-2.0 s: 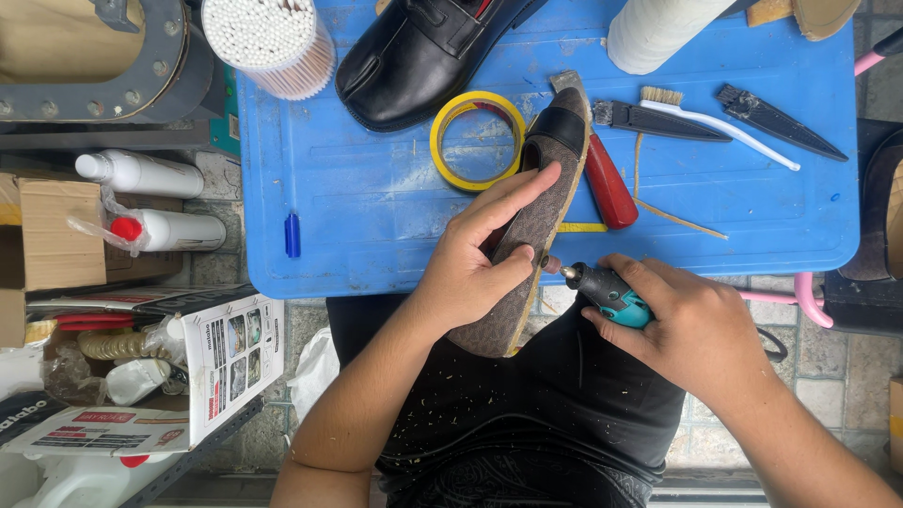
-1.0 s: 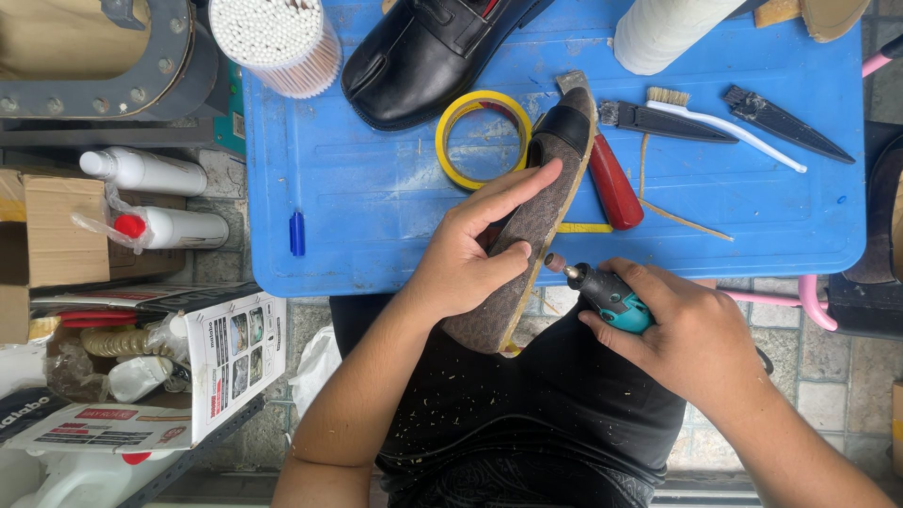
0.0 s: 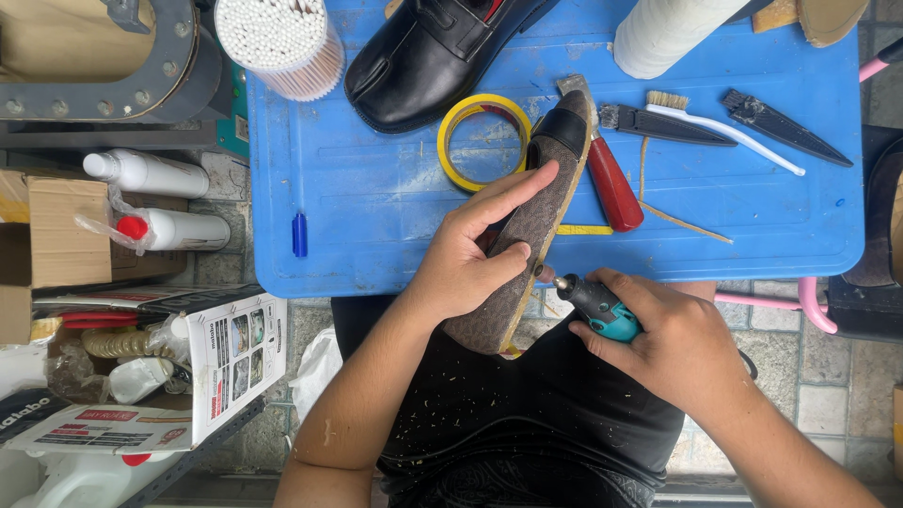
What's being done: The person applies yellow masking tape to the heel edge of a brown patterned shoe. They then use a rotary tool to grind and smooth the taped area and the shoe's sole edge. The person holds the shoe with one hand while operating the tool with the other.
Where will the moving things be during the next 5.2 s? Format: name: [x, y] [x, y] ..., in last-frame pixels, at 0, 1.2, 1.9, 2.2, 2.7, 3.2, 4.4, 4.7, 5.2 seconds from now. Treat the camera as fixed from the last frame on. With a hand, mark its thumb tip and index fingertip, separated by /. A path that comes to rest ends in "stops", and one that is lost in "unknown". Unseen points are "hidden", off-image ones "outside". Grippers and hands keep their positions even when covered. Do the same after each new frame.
brown patterned flat shoe: [532, 229] [537, 235] [629, 224] stops
teal and black rotary tool: [600, 308] [657, 333] [695, 351] [694, 350] [688, 349] [682, 353] stops
left hand: [526, 250]/[554, 168] [517, 343]/[526, 273] [663, 308]/[695, 258] [656, 306]/[690, 258] [653, 309]/[689, 261] stops
right hand: [578, 333]/[602, 274] [617, 353]/[648, 297] [650, 363]/[685, 311] [650, 364]/[685, 308] [648, 364]/[680, 308] [639, 367]/[670, 311] stops

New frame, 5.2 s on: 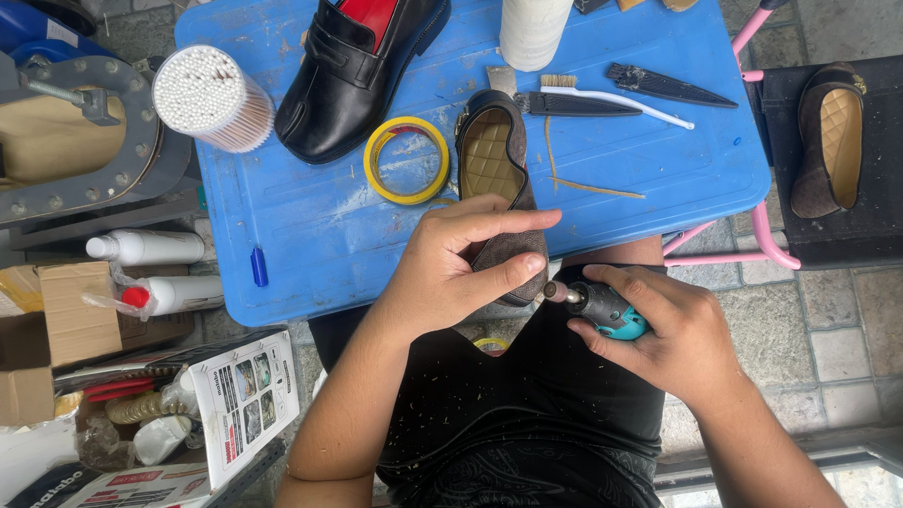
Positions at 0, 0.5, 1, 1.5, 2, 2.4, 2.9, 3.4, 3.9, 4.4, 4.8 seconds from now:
brown patterned flat shoe: [499, 192] [500, 192] [500, 192] [499, 192] [498, 191] [498, 192] [499, 192] [487, 179] [425, 220] [458, 328] [463, 317]
teal and black rotary tool: [608, 309] [604, 314] [598, 319] [603, 315] [605, 306] [604, 307] [598, 317] [616, 313] [640, 307] [593, 305] [568, 295]
right hand: [574, 329]/[591, 272] [571, 332]/[591, 278] [568, 336]/[585, 283] [570, 331]/[589, 274] [570, 324]/[592, 269] [567, 325]/[591, 270] [566, 333]/[583, 278] [577, 330]/[601, 279] [595, 329]/[624, 261] [567, 344]/[565, 279] [549, 330]/[554, 272]

